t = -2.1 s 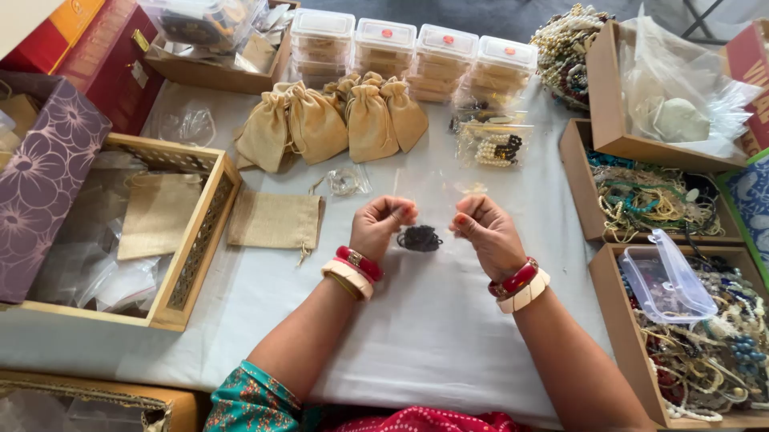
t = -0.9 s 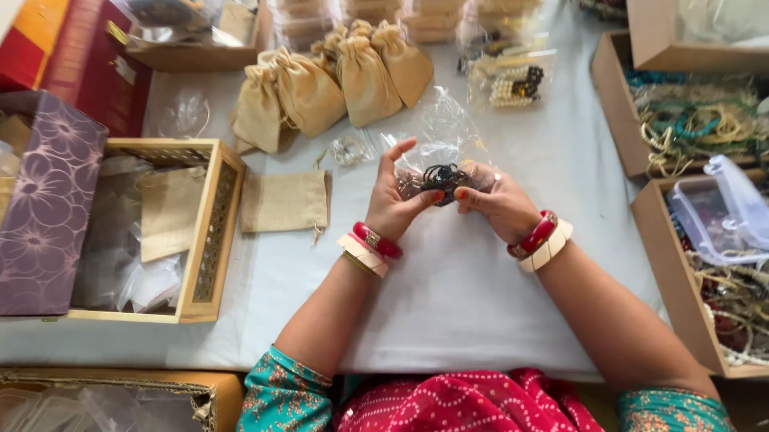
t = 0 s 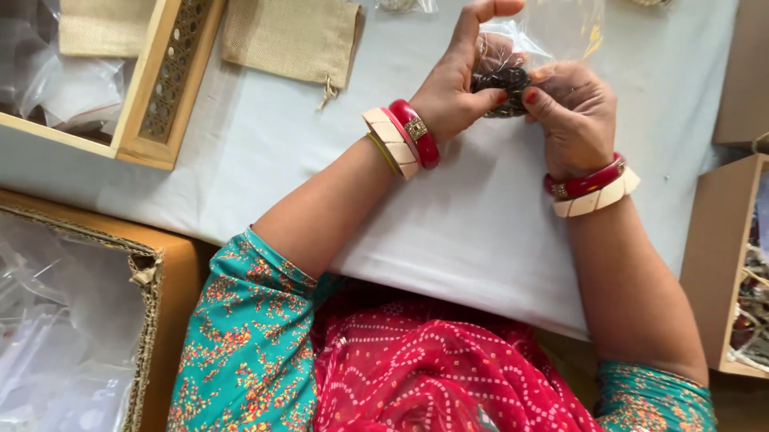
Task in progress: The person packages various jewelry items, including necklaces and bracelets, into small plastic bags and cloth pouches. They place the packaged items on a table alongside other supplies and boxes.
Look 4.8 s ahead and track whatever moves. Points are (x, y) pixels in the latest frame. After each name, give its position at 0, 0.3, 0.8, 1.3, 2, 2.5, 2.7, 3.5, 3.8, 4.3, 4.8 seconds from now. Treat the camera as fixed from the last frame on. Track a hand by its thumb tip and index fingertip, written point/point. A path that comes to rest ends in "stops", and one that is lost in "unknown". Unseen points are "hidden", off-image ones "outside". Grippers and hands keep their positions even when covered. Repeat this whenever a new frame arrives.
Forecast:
clear bag with black bead necklace: (514, 70) (517, 71) (535, 58) (544, 75) (543, 75) (543, 118) (529, 103) (687, 33) (675, 36) (669, 31) (676, 32)
left hand: (508, 88)/(510, 8) (516, 84)/(519, 0) (520, 119)/outside (512, 112)/outside (490, 86)/(506, 53) (501, 103)/(498, 73) (491, 77)/(485, 56) (508, 101)/(512, 78) (508, 105)/(512, 85) (519, 112)/(526, 91) (525, 109)/(530, 87)
right hand: (530, 93)/(538, 86) (519, 109)/(535, 81) (519, 115)/(535, 86) (536, 118)/(551, 78) (555, 97)/(574, 76) (580, 93)/(582, 83) (542, 112)/(549, 83) (672, 69)/(698, 47) (679, 64)/(695, 54) (665, 64)/(687, 64) (676, 66)/(744, 54)

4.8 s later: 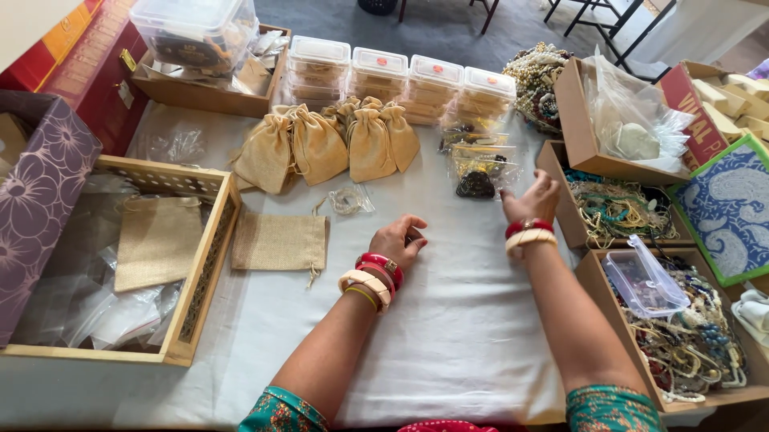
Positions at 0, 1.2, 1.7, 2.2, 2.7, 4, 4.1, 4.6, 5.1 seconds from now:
beige drawstring pouch: (279, 242) (279, 242) (367, 219) (421, 293) (405, 273) (297, 192) (310, 196) (364, 225) (370, 208)
small clear bag with pale bracelet: (351, 200) (351, 200) (351, 200) (351, 200) (351, 200) (385, 167) (395, 164) hidden hidden
left hand: (424, 239)/(421, 226) (338, 209)/(320, 190) (351, 208)/(347, 210) (410, 248)/(412, 245) (421, 239)/(419, 227) (350, 208)/(311, 156) (355, 209)/(323, 160) (403, 251)/(389, 188) (406, 223)/(372, 174)
right hand: (498, 193)/(527, 179) (438, 229)/(436, 218) (432, 253)/(433, 232) (426, 283)/(432, 268) (427, 288)/(425, 289) (377, 182)/(386, 174) (399, 165)/(407, 152) (394, 213)/(393, 203) (392, 205)/(390, 193)

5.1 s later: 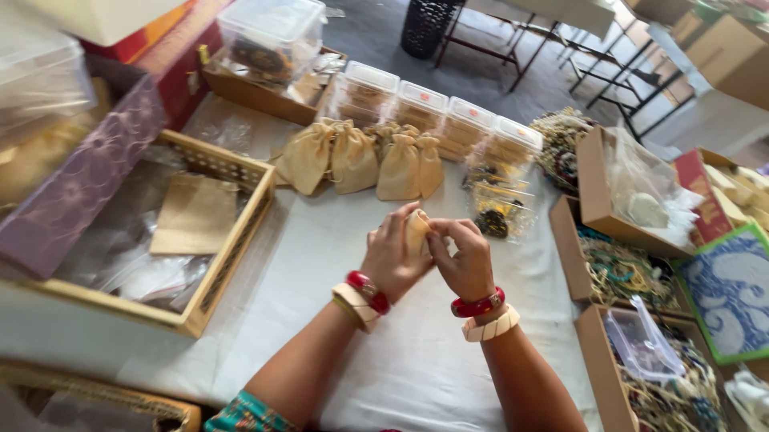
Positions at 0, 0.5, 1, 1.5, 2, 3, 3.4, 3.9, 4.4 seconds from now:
beige drawstring pouch: (415, 235) (405, 257) (410, 242) (410, 243) (403, 228) (341, 145) (295, 124) (300, 127) (300, 127)
left hand: (438, 256)/(415, 204) (400, 226)/(399, 228) (400, 226)/(405, 224) (391, 223)/(390, 227) (348, 191)/(347, 206) (340, 206)/(333, 193) (341, 207)/(335, 194) (346, 197)/(340, 195) (335, 205)/(332, 203)
right hand: (429, 237)/(429, 225) (410, 262)/(423, 242) (442, 233)/(435, 228) (449, 231)/(442, 234) (474, 215)/(466, 223) (362, 131)/(364, 114) (324, 107)/(319, 116) (406, 207)/(407, 201) (399, 370)/(360, 355)

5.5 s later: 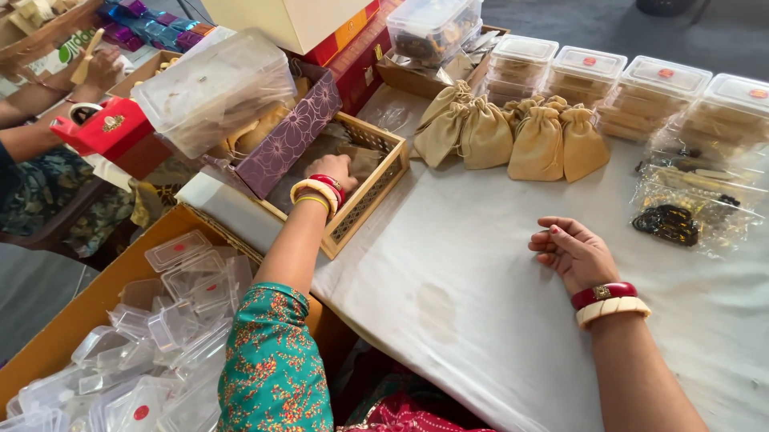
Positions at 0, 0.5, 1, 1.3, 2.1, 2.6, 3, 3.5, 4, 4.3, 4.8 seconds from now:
beige drawstring pouch: (357, 162) (363, 159) (357, 135) (419, 156) (426, 200) stops
small clear zip bag: hidden hidden hidden hidden hidden (386, 151) (437, 164) (433, 188) (452, 188) stops
left hand: (354, 180)/(342, 168) (356, 168)/(363, 149) (350, 123)/(338, 116) (423, 165)/(423, 159) (405, 149)/(398, 152) (384, 149)/(381, 145) (445, 177)/(445, 178) (497, 179)/(493, 177) (551, 216)/(554, 218) (552, 218)/(554, 221) (561, 216)/(564, 219)
right hand: (556, 226)/(543, 222) (564, 231)/(552, 224) (565, 234)/(553, 228) (563, 234)/(551, 228) (550, 235)/(540, 229) (559, 244)/(546, 237) (547, 244)/(539, 235) (527, 229)/(523, 219) outside outside outside

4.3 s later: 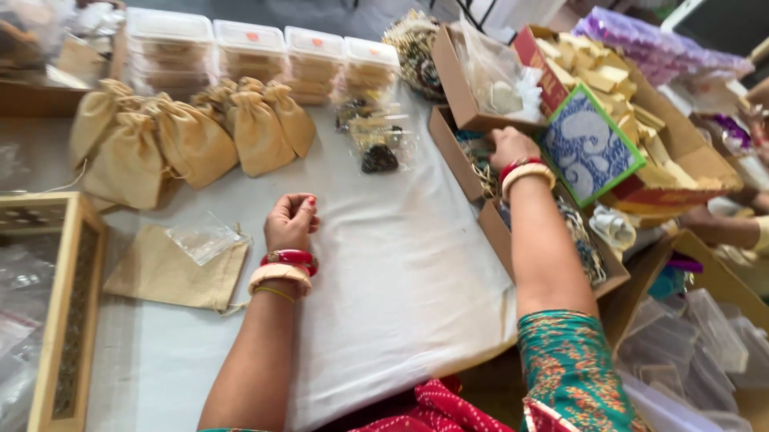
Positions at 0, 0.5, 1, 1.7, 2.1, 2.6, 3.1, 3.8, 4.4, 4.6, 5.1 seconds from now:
green bead necklace: hidden (473, 111) (339, 261) (339, 260) (347, 256) (337, 235) (346, 224) (326, 201) (339, 204) (325, 198) (342, 213)
left hand: (309, 198)/(311, 199) (316, 192)/(317, 193) (304, 202)/(301, 202) (325, 206)/(325, 197) (330, 206)/(319, 203) (301, 184)/(315, 179) (325, 197)/(337, 202) (316, 190)/(324, 185) (324, 194)/(335, 197) (313, 197)/(319, 196) (348, 221)/(339, 219)
right hand: (490, 154)/(489, 139) (490, 70)/(494, 71) (368, 228)/(364, 225) (343, 212)/(338, 208) (344, 216)/(328, 206) (336, 212)/(334, 209) (347, 203)/(346, 204) (336, 221)/(337, 208) (348, 203)/(341, 200) (338, 222)/(345, 214) (357, 207)/(360, 199)

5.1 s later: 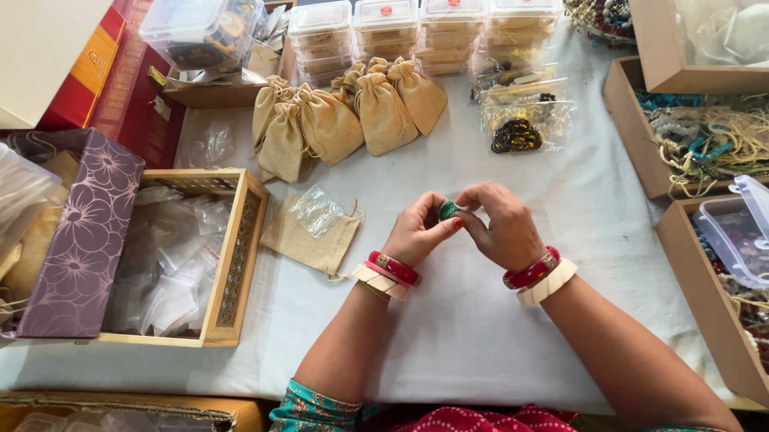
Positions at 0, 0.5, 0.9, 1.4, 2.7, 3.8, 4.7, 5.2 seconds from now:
small clear zip bag: (316, 211) (316, 211) (316, 211) (319, 211) (448, 206) (455, 237) (446, 222) (444, 224)
green bead necklace: (449, 211) (451, 217) (456, 205) (469, 204) (471, 211) (469, 237) (468, 203) (456, 215)
left hand: (458, 220)/(451, 214) (460, 226)/(449, 219) (452, 214)/(426, 183) (329, 226)/(316, 209) (437, 210)/(429, 197) (462, 268)/(459, 206) (460, 238)/(442, 205) (458, 226)/(445, 195)
right hand: (464, 208)/(466, 201) (465, 222)/(462, 201) (468, 210)/(461, 202) (473, 201)/(462, 181) (457, 210)/(456, 211) (456, 230)/(456, 231) (464, 209)/(457, 191) (456, 220)/(466, 211)

